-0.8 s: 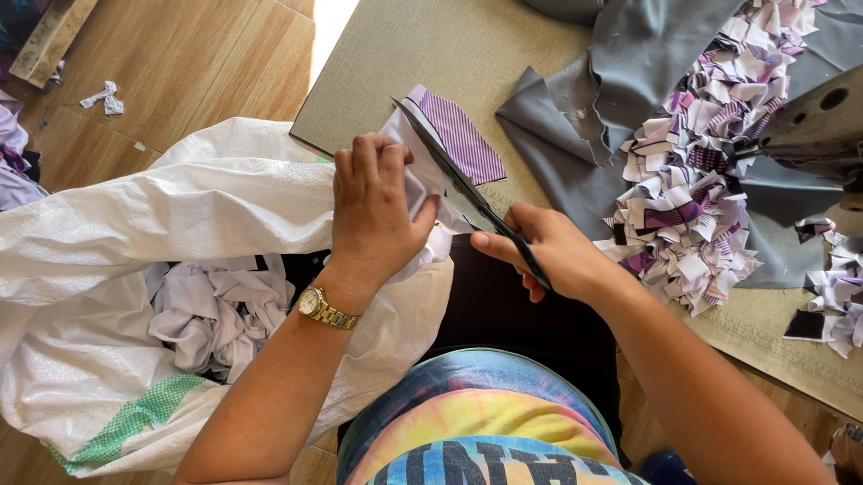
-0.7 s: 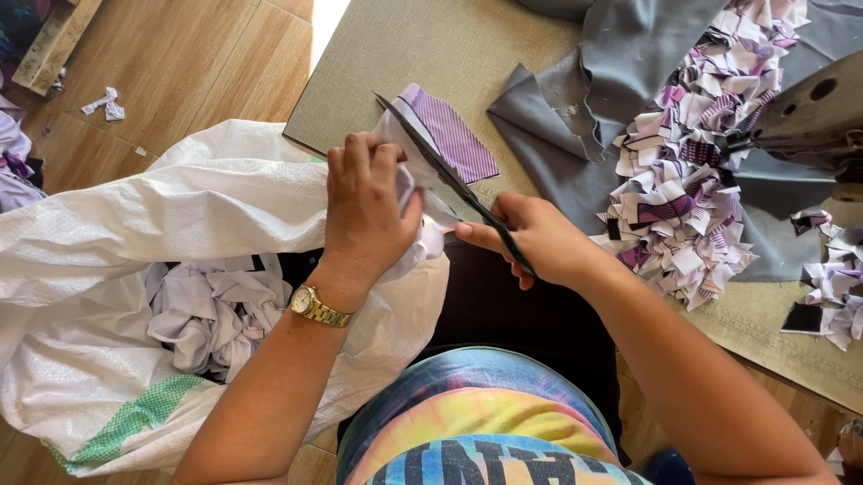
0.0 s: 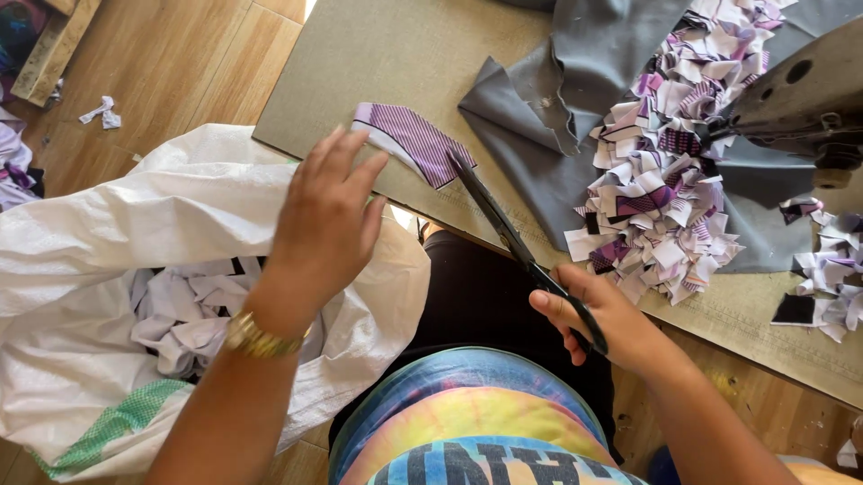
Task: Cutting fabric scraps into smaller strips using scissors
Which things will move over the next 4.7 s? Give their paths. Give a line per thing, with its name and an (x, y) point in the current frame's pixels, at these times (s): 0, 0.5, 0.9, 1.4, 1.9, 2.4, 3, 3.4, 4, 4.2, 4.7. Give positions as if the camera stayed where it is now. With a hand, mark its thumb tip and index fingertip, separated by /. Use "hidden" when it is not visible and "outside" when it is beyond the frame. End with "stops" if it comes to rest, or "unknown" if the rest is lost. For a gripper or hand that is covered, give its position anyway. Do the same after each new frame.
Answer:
black scissors: (519, 249) (526, 255) (551, 287) (514, 268) (508, 259) (500, 245) (519, 249) (493, 261) (480, 245) (469, 228) (494, 248)
long purple striped fabric scrap: (409, 139) (413, 143) (404, 138) (401, 141) (403, 140) (403, 141) (389, 137) (391, 142) (385, 141) stops
narrow purple striped fabric piece: hidden hidden hidden hidden hidden hidden hidden hidden hidden (431, 158) (446, 166)
left hand: (374, 198)/(376, 153) (361, 110)/(349, 91) (423, 205)/(414, 161) (418, 223)/(421, 173) (415, 228)/(422, 177) (416, 234)/(423, 175) (414, 218)/(410, 154) (410, 218)/(405, 164) (405, 228)/(405, 168) (403, 230)/(406, 172) (430, 196)/(414, 149)
right hand: (532, 297)/(557, 311) (534, 307)/(565, 316) (564, 348)/(581, 357) (522, 320)/(542, 320) (510, 309)/(535, 316) (498, 290)/(520, 298) (529, 308)/(540, 312) (496, 314)/(522, 317) (481, 291)/(506, 299) (470, 277)/(498, 282) (504, 303)/(520, 308)

